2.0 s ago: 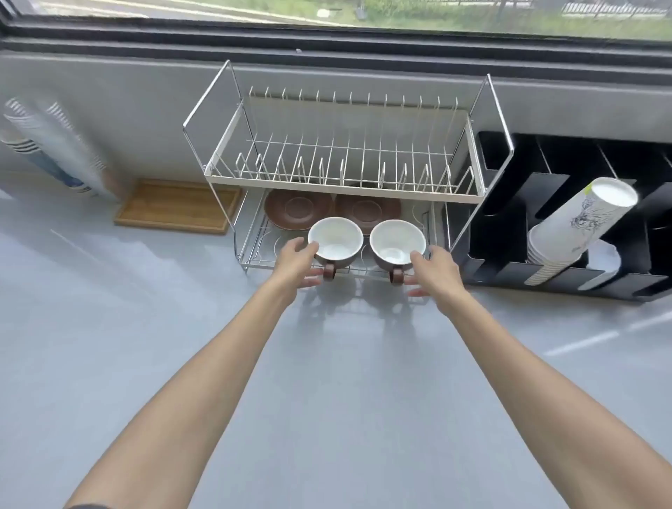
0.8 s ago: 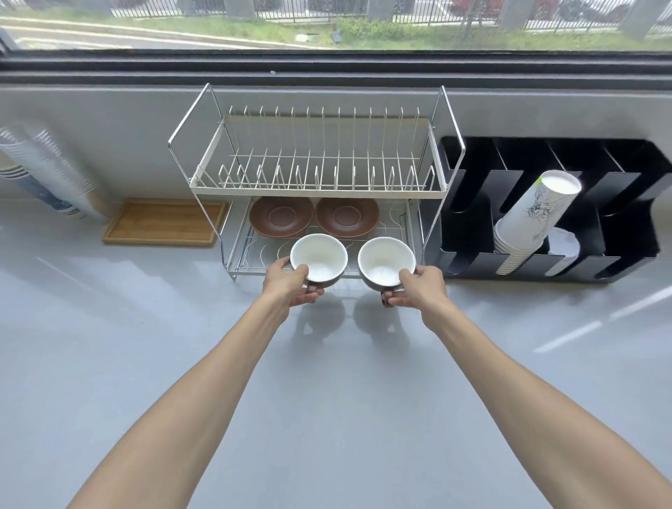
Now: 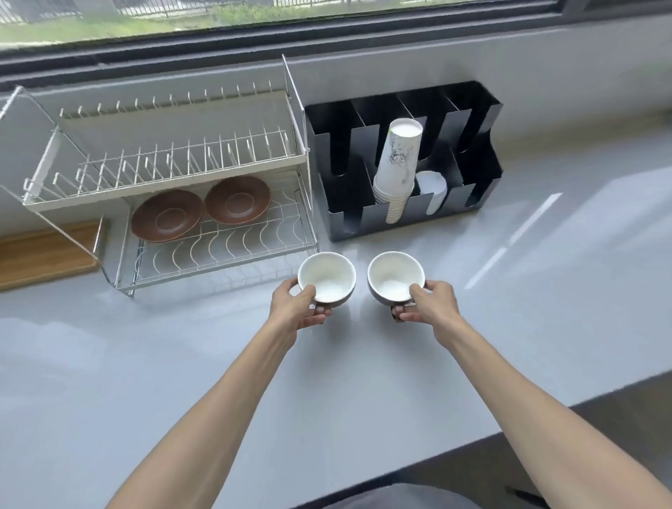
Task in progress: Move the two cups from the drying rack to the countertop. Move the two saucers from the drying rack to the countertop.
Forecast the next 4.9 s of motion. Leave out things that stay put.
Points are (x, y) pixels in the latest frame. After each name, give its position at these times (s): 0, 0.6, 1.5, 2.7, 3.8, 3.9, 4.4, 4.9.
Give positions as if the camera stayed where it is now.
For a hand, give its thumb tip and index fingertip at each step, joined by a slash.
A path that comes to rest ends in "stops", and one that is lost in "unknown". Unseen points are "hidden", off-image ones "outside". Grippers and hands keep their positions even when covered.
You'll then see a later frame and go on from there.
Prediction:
brown cup with white interior: (327, 280) (387, 267) (388, 260) (396, 254) stops
brown cup with white interior: (396, 279) (453, 273) (446, 264) stops
left hand: (309, 298)/(303, 280) (376, 281)/(366, 266) (379, 273)/(367, 260) (355, 255)/(351, 250) (194, 233)/(180, 218) (202, 226)/(188, 212) (220, 212)/(209, 220) (227, 229)/(217, 225)
right hand: (417, 294)/(407, 290) (472, 292)/(462, 286) (468, 280)/(457, 274) (459, 254)/(471, 245) (248, 221)/(253, 200) (251, 212)/(258, 194) (259, 199)/(269, 207) (263, 199)/(273, 194)

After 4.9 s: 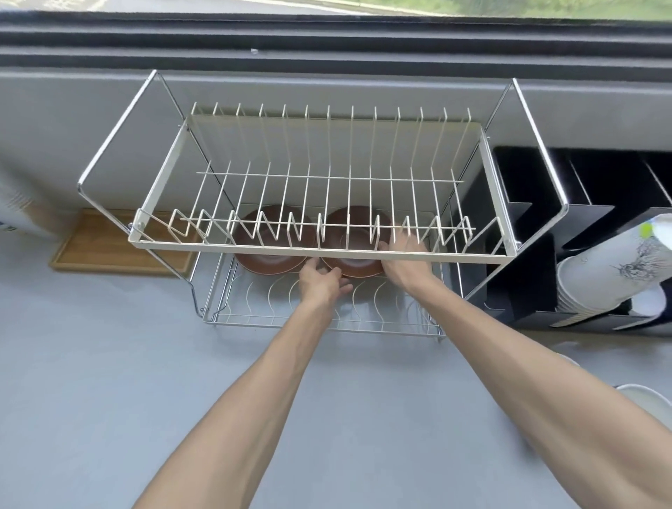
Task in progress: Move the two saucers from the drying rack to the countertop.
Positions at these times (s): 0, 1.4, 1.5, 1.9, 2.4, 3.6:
brown saucer: (355, 244) (395, 383) (407, 400) (459, 456) (480, 468) (472, 472)
left hand: (335, 275)/(322, 262) (350, 422)/(352, 385) (363, 440)/(365, 402) (415, 493)/(418, 452) (440, 506)/(441, 459) (338, 400)/(334, 357)
right hand: (387, 248)/(397, 240) (457, 409)/(450, 392) (470, 432)/(464, 414) (529, 501)/(523, 484) outside (439, 407)/(445, 381)

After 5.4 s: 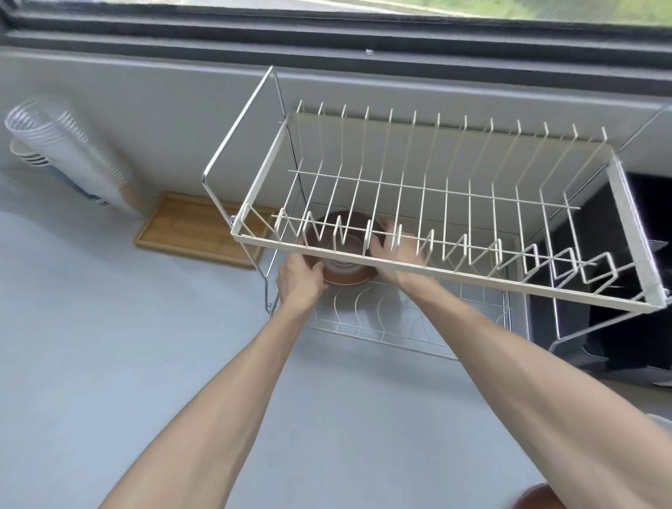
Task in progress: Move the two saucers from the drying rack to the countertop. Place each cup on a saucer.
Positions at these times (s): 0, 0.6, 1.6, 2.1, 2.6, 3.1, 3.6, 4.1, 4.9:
brown saucer: (343, 249) (379, 316) (529, 500) outside outside outside outside outside outside
left hand: (320, 263)/(312, 260) (342, 329)/(340, 293) (476, 484)/(476, 464) outside outside outside outside outside outside
right hand: (371, 252)/(380, 246) (426, 313)/(427, 315) outside outside outside outside outside outside outside

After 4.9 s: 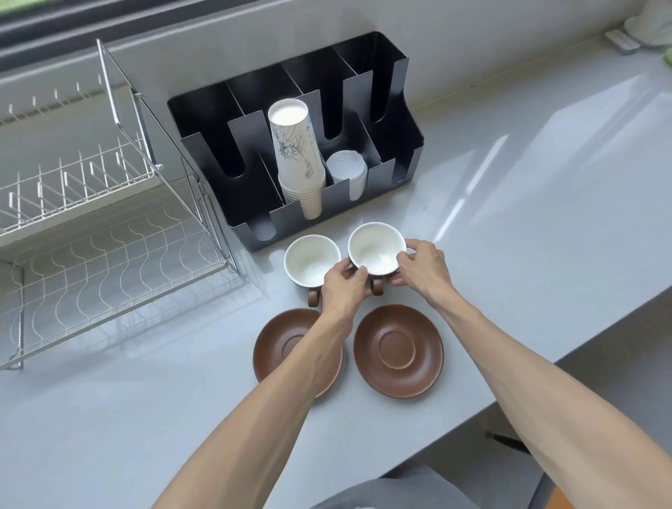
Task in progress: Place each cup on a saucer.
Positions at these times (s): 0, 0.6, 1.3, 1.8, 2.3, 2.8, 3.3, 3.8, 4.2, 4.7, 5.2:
brown cup with white interior: (312, 263) (312, 263) (312, 263) (312, 263) (312, 263) (312, 263) (314, 265) (305, 284) (297, 335) (296, 351) (293, 352)
brown cup with white interior: (377, 251) (395, 298) (408, 351) (404, 354) (398, 353) stops
left hand: (362, 270)/(359, 260) (370, 302)/(362, 288) (381, 354)/(375, 341) (376, 357)/(369, 342) (329, 321)/(326, 309) (282, 265)/(278, 260) (286, 269)/(286, 260) (273, 289)/(276, 275) (262, 343)/(268, 327) (262, 361)/(267, 345) (260, 350)/(261, 338)
right hand: (408, 258)/(399, 246) (432, 304)/(417, 285) (444, 355)/(426, 338) (440, 353)/(425, 336) (421, 294)/(424, 280) (335, 258)/(340, 253) (344, 261)/(339, 256) (340, 282)/(329, 279) (332, 333)/(321, 332) (330, 347)/(322, 351) (321, 331)/(326, 331)

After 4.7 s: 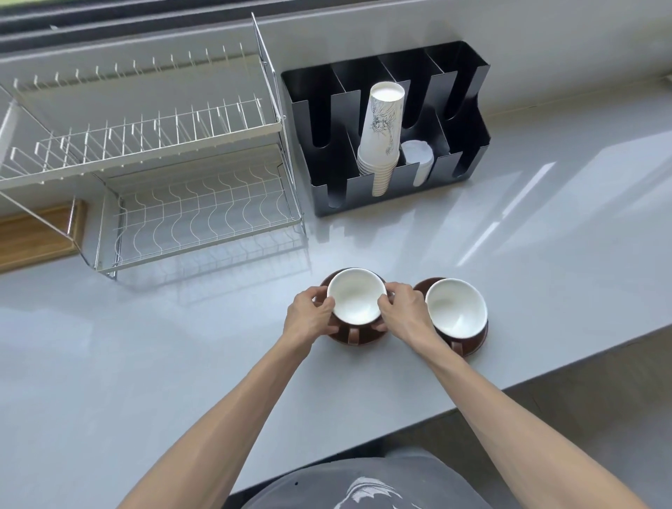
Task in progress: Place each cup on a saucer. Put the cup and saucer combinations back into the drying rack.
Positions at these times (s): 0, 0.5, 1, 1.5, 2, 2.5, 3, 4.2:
brown cup with white interior: (356, 299) (355, 298) (356, 299) (339, 290) (263, 261) (227, 201) (230, 179) (232, 173)
brown saucer: (354, 314) (354, 314) (354, 309) (338, 303) (267, 280) (233, 222) (236, 199) (237, 194)
left hand: (327, 301)/(328, 292) (329, 289)/(327, 283) (333, 290)/(314, 291) (314, 286)/(307, 290) (233, 259)/(234, 267) (199, 199)/(202, 216) (206, 176)/(206, 196) (199, 175)/(193, 182)
right hand: (390, 298)/(379, 303) (384, 282)/(384, 287) (377, 279)/(368, 274) (357, 266)/(349, 271) (278, 233)/(274, 242) (246, 177)/(242, 193) (254, 162)/(252, 174) (243, 165)/(247, 173)

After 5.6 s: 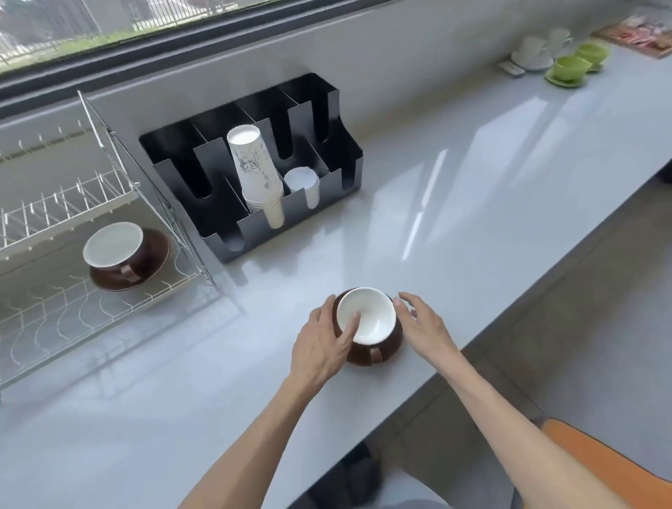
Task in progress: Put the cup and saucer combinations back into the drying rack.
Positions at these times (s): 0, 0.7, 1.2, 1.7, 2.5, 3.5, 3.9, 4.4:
brown cup with white interior: (366, 317) (360, 319) (286, 320) (156, 346) (1, 318) outside outside outside
brown saucer: (366, 332) (361, 334) (293, 335) (171, 361) (21, 333) (2, 321) outside outside
left hand: (357, 314)/(335, 295) (336, 313)/(346, 304) (260, 319)/(269, 305) (121, 352)/(131, 339) outside outside outside (18, 273)/(22, 288)
right hand: (396, 300)/(399, 294) (387, 297)/(375, 306) (311, 291)/(301, 302) (180, 308)/(181, 326) (32, 284)/(41, 301) (14, 274)/(33, 282) (7, 270)/(19, 275) (89, 241)/(89, 232)

